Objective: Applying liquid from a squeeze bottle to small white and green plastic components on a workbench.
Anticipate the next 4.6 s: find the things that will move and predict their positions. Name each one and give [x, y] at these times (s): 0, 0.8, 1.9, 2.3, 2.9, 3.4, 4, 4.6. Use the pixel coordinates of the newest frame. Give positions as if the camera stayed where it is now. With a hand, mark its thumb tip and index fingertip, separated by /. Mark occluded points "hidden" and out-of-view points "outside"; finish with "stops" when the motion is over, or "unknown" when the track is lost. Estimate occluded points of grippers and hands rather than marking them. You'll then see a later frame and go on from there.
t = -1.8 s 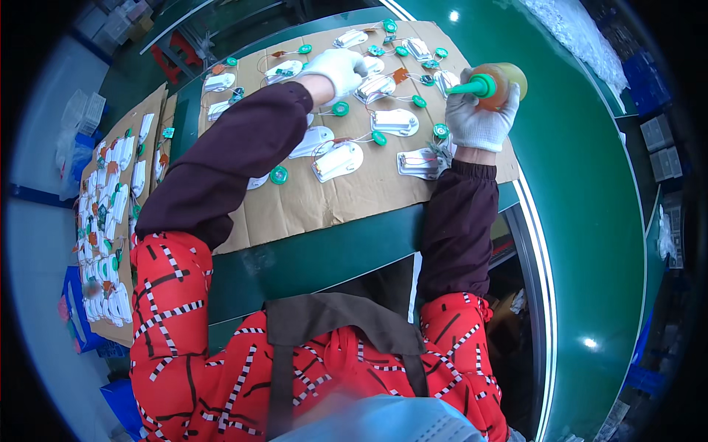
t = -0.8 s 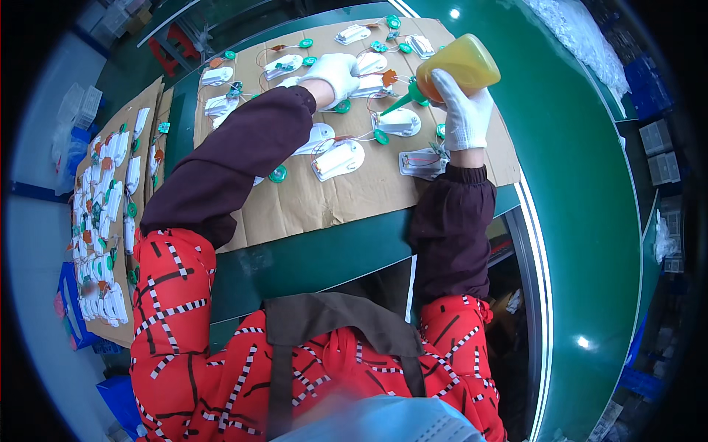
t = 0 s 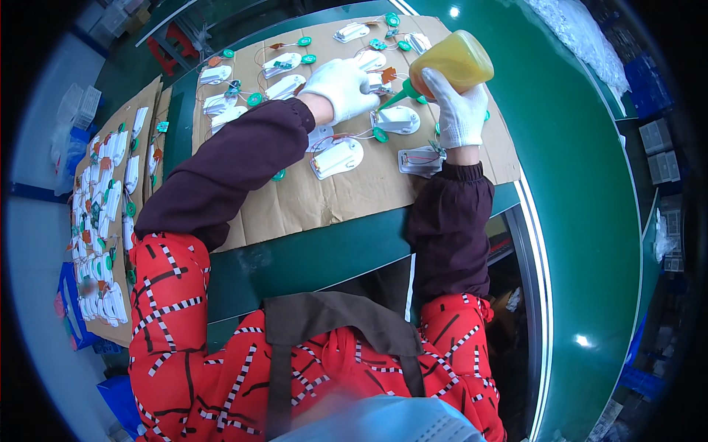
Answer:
yellow squeeze bottle with green nozzle: [449, 66] [518, 98] [476, 70] [454, 68] [453, 67] [477, 71] [484, 67] [401, 37]
left hand: [370, 95]/[357, 92] [359, 69]/[347, 65] [348, 78]/[345, 72] [348, 78]/[346, 72] [349, 79]/[346, 74] [349, 78]/[345, 74] [346, 75]/[343, 74] [344, 78]/[340, 80]
right hand: [427, 71]/[444, 60] [536, 106]/[512, 82] [472, 70]/[472, 60] [439, 69]/[448, 60] [434, 70]/[446, 63] [466, 68]/[473, 60] [483, 65]/[477, 49] [371, 54]/[393, 40]

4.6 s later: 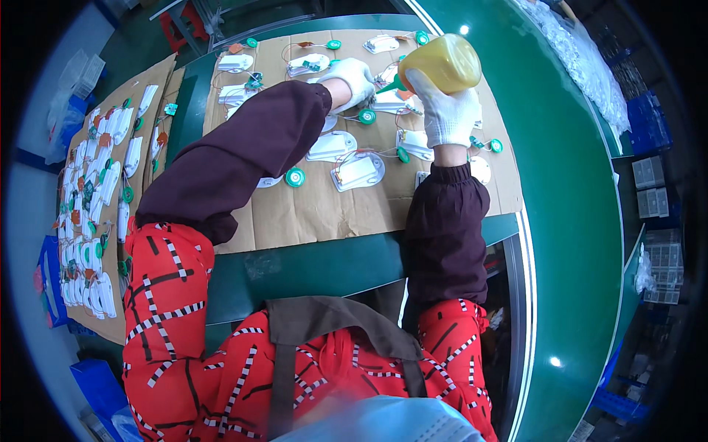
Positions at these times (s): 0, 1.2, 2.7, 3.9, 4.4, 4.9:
yellow squeeze bottle with green nozzle: [440, 64] [440, 70] [522, 93] [434, 42] stops
left hand: [368, 90]/[364, 91] [368, 90]/[363, 90] [394, 73]/[396, 45] [378, 68]/[376, 70] [385, 67]/[373, 67] [371, 70]/[371, 69]
right hand: [411, 75]/[430, 64] [411, 78]/[432, 67] [522, 88]/[513, 78] [407, 53]/[430, 41] [404, 55]/[425, 43] [410, 52]/[430, 41]

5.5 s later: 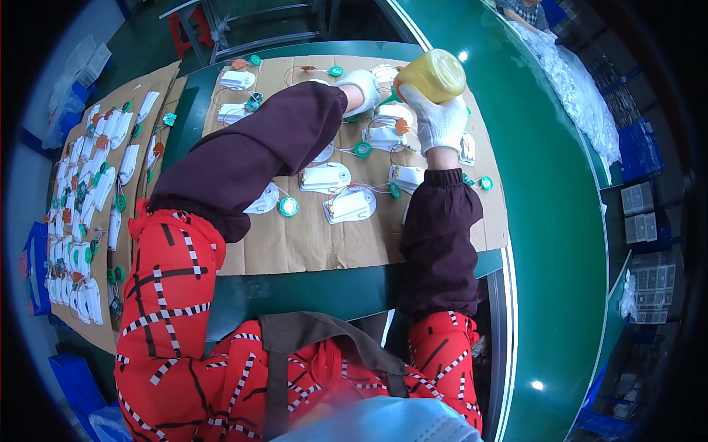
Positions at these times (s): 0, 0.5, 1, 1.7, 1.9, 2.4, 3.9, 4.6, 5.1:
yellow squeeze bottle with green nozzle: [431, 77] [429, 77] [471, 77] [602, 205] [606, 223] [538, 281] [515, 278] [513, 282] [509, 275]
white plastic housing with wired green speaker: hidden hidden hidden [469, 216] [469, 216] [469, 216] [465, 209] [452, 208] [454, 217]
left hand: [383, 97]/[372, 94] [381, 99]/[373, 93] [365, 98]/[369, 96] [355, 92]/[358, 89] [351, 97]/[363, 78] [416, 139]/[420, 132] [444, 194]/[439, 184] [441, 201]/[429, 186] [432, 204]/[427, 190]
right hand: [404, 88]/[423, 78] [402, 87]/[419, 78] [447, 78]/[463, 74] [609, 206]/[605, 169] [611, 229]/[608, 188] [541, 285]/[543, 257] [514, 280]/[519, 263] [511, 281]/[518, 267] [508, 275]/[514, 263]

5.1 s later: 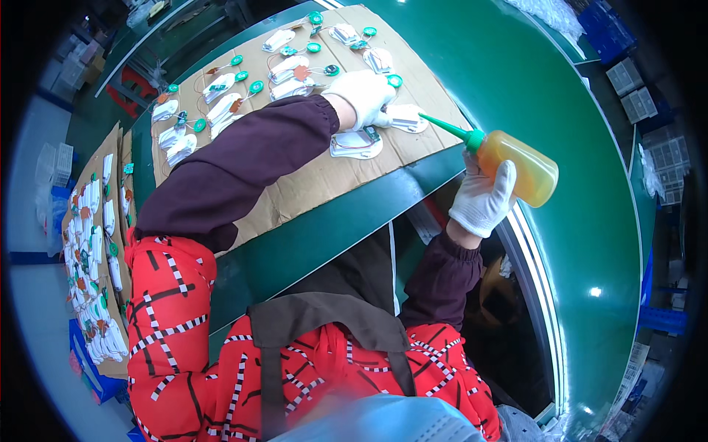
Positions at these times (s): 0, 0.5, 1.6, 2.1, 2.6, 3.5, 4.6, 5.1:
yellow squeeze bottle with green nozzle: [514, 167] [477, 111] [455, 113] [465, 97] [449, 64] [455, 87] [507, 157] [540, 97]
left hand: [387, 119]/[376, 108] [377, 112]/[374, 109] [376, 113]/[370, 111] [378, 116]/[371, 113] [374, 118]/[371, 113] [375, 117]/[370, 113] [376, 112]/[372, 108] [360, 76]/[363, 74]
right hand: [511, 166]/[516, 150] [447, 109]/[476, 98] [421, 119]/[445, 100] [436, 104]/[461, 89] [423, 73]/[448, 63] [423, 97]/[451, 78] [499, 159]/[505, 141] [543, 102]/[523, 75]

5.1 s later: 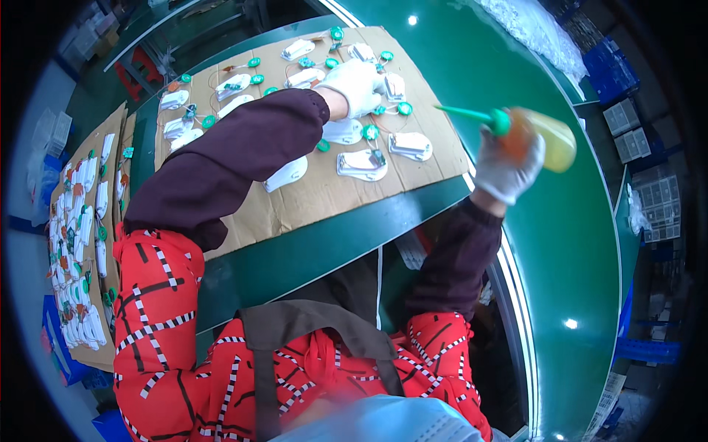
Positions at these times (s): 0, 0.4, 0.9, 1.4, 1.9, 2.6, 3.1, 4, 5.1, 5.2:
yellow squeeze bottle with green nozzle: [535, 138] [515, 90] [510, 86] [510, 82] [479, 60] [461, 51] [451, 49] stops
left hand: [375, 96]/[376, 95] [388, 82]/[400, 82] [398, 82]/[376, 79] [389, 78]/[378, 76] [372, 75]/[374, 73] [380, 77]/[380, 78] [376, 80]/[374, 81] stops
right hand: [538, 143]/[524, 118] [516, 80]/[510, 76] [505, 74]/[506, 73] [506, 73]/[505, 70] [465, 56]/[472, 52] [443, 51]/[455, 46] [431, 52]/[444, 45] [432, 52]/[444, 42] [433, 46]/[446, 43] [432, 46]/[444, 42]

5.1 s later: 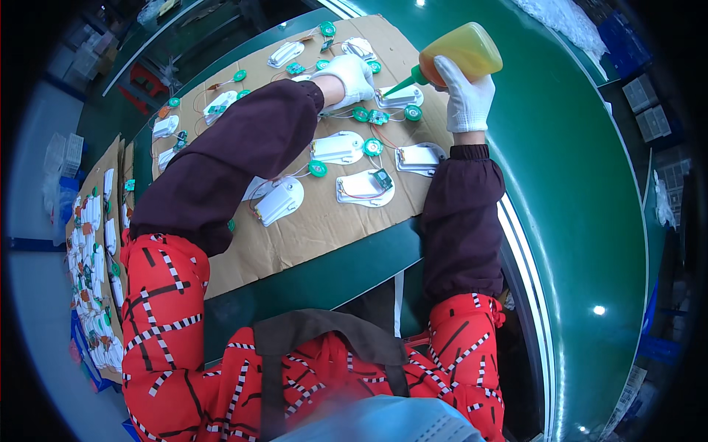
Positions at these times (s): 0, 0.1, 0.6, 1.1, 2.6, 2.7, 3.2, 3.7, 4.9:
yellow squeeze bottle with green nozzle: [460, 56] [458, 56] [455, 54] [479, 56] [507, 61] [492, 50] [453, 25] [405, 22] [389, 26]
white plastic housing with wired green speaker: [358, 49] [358, 49] [358, 49] [358, 49] [366, 55] [358, 59] [366, 63] [365, 60] [357, 60]
left hand: [369, 93]/[366, 91] [369, 93]/[367, 91] [369, 93]/[368, 91] [362, 92]/[367, 92] [362, 60]/[349, 61] [359, 63]/[344, 63] [348, 63]/[350, 61] [341, 57]/[346, 57] [337, 61]/[341, 60]
right hand: [437, 59]/[456, 50] [436, 59]/[454, 49] [431, 59]/[450, 47] [450, 51]/[470, 46] [494, 50]/[502, 47] [480, 38]/[491, 34] [431, 19]/[449, 15] [374, 35]/[400, 21] [361, 40]/[387, 25]

